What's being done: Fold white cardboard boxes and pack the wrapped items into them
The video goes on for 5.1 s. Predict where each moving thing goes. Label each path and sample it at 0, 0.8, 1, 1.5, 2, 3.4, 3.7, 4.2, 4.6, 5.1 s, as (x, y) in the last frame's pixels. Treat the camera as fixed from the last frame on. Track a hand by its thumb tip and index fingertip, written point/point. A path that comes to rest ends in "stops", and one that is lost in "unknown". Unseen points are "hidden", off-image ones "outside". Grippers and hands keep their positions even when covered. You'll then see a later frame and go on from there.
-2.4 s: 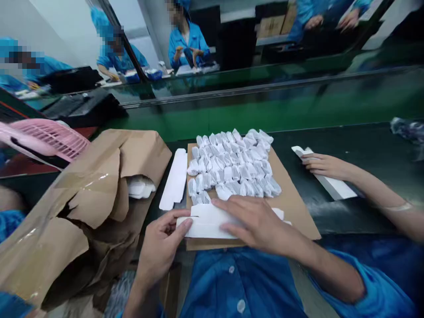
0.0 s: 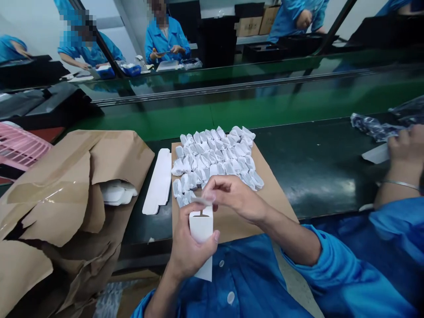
white cardboard box: (202, 238) (198, 230) (199, 227) (196, 225) (171, 239) (183, 224) (188, 226) (193, 227) (191, 225) (183, 221)
small item in white wrapping: (191, 196) (191, 196) (191, 196) (191, 196) (191, 196) (230, 212) (217, 217) (221, 223) (217, 221) (208, 217)
left hand: (212, 228)/(201, 208) (212, 227)/(197, 199) (214, 228)/(199, 202) (190, 239)/(165, 220) (179, 256)/(181, 236) (189, 241)/(183, 217) (188, 237)/(187, 215) (196, 238)/(195, 217) (196, 237)/(197, 217) (193, 232)/(190, 213)
right hand: (202, 195)/(206, 200) (203, 217)/(196, 213) (204, 219)/(201, 220) (188, 275)/(190, 217) (190, 230)/(185, 219) (234, 215)/(232, 204) (228, 222)/(221, 208) (225, 224)/(213, 223) (230, 221)/(211, 220) (213, 222)/(205, 197)

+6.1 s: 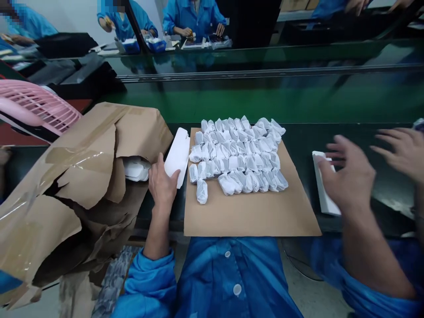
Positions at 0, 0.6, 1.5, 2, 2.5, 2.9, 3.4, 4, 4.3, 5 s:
white cardboard box: (176, 159) (225, 218) (236, 224) (230, 209) (212, 222) (210, 228) (213, 228) (211, 237) (212, 241) (190, 236)
left hand: (176, 170)/(158, 153) (191, 210)/(186, 197) (203, 221)/(203, 216) (175, 213)/(166, 197) unknown
right hand: (312, 160)/(336, 137) (240, 221)/(222, 200) (239, 230)/(227, 208) (254, 218)/(247, 198) (225, 238)/(221, 196) (237, 193)/(228, 195) (217, 209)/(217, 197) (211, 215)/(211, 211) (215, 218)/(214, 220) (213, 234)/(208, 208)

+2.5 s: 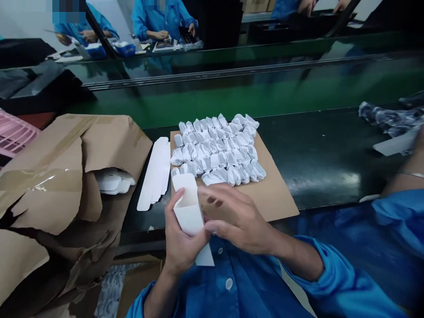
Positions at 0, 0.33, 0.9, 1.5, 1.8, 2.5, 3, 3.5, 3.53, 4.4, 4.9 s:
white cardboard box: (192, 221) (195, 227) (197, 227) (195, 236) (196, 239) (175, 239) (158, 240) (151, 229) (151, 228) (176, 227) (171, 223)
small item in white wrapping: (186, 192) (186, 192) (186, 192) (186, 192) (186, 192) (186, 192) (186, 192) (199, 210) (201, 210) (208, 206) (202, 204)
right hand: (204, 234)/(198, 194) (212, 189)/(205, 192) (195, 207)/(195, 195) (190, 214)/(191, 211) (195, 216)/(195, 219) (196, 232)/(190, 208) (187, 230)/(181, 222) (200, 209)/(190, 191) (202, 209)/(191, 193) (217, 210)/(204, 200) (202, 206)/(204, 202)

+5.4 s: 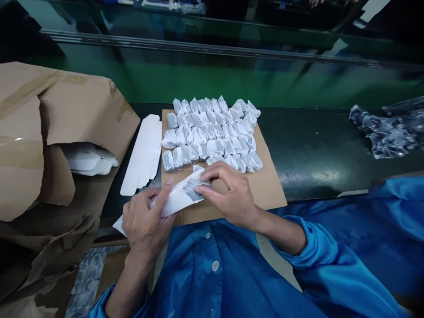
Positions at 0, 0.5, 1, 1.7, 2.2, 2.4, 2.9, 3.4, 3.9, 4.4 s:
white cardboard box: (164, 205) (166, 204) (237, 165) (303, 154) (303, 154) (303, 154) hidden hidden hidden hidden
white cardboard box: (140, 155) (140, 155) (140, 155) (145, 141) (199, 200) (208, 196) (211, 207) (216, 206) (200, 173) (177, 197)
left hand: (173, 199)/(172, 181) (179, 197)/(173, 176) (245, 164)/(244, 139) (140, 160)/(118, 146) (163, 193)/(161, 184) (169, 192)/(168, 181) (174, 218)/(182, 197) (178, 211)/(182, 205) (143, 217)/(99, 174) (205, 201)/(146, 163)
right hand: (196, 186)/(198, 184) (198, 210)/(190, 176) (260, 161)/(273, 136) (290, 136)/(298, 117) (214, 197)/(197, 178) (210, 209)/(199, 173) (213, 223)/(199, 191) (214, 219)/(202, 192) (228, 188)/(223, 171) (202, 220)/(193, 173)

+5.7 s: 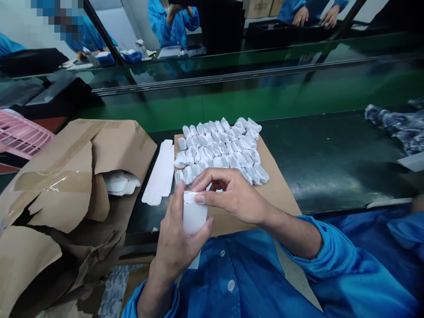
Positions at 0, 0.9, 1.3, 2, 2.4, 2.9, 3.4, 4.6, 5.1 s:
white cardboard box: (195, 223) (197, 227) (156, 216) (152, 213) (158, 218) (177, 227) (192, 206) (383, 148) (383, 148)
white cardboard box: (159, 172) (159, 172) (159, 172) (159, 172) (159, 172) (159, 172) (159, 172) (206, 210) (218, 219)
small item in white wrapping: (210, 187) (210, 187) (210, 187) (207, 200) (207, 192) (202, 213) hidden hidden hidden
left hand: (208, 215)/(179, 181) (204, 230)/(185, 207) (117, 233)/(87, 213) (169, 223)/(153, 202) (174, 222)/(169, 201) (193, 226)/(190, 203) (204, 206)/(198, 183) (174, 212)/(169, 192) (189, 219)/(193, 207)
right hand: (191, 199)/(193, 195) (196, 232)/(186, 226) (187, 252)/(178, 226) (209, 210)/(206, 204) (211, 204)/(208, 191) (215, 218)/(201, 213) (237, 204)/(245, 174) (214, 203)/(201, 194) (221, 231)/(208, 200)

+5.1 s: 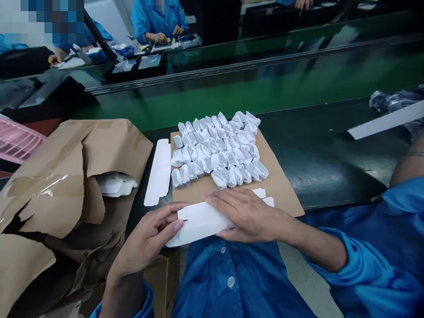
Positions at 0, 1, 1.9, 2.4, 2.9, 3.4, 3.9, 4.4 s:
white cardboard box: (217, 216) (207, 220) (196, 224) (202, 224) (204, 229) (207, 235) (202, 228) (197, 234)
left hand: (184, 220)/(189, 207) (169, 218)/(167, 209) (207, 221)/(190, 201) (212, 226)/(202, 203) (216, 224)/(176, 193) (215, 225)/(195, 188) (216, 225)/(181, 193) (212, 232)/(174, 214)
right hand: (218, 231)/(204, 200) (230, 212)/(223, 195) (209, 186)/(198, 182) (204, 208)/(197, 189) (198, 210)/(198, 200) (204, 211)/(206, 205) (211, 199)/(207, 190) (206, 234)/(196, 213)

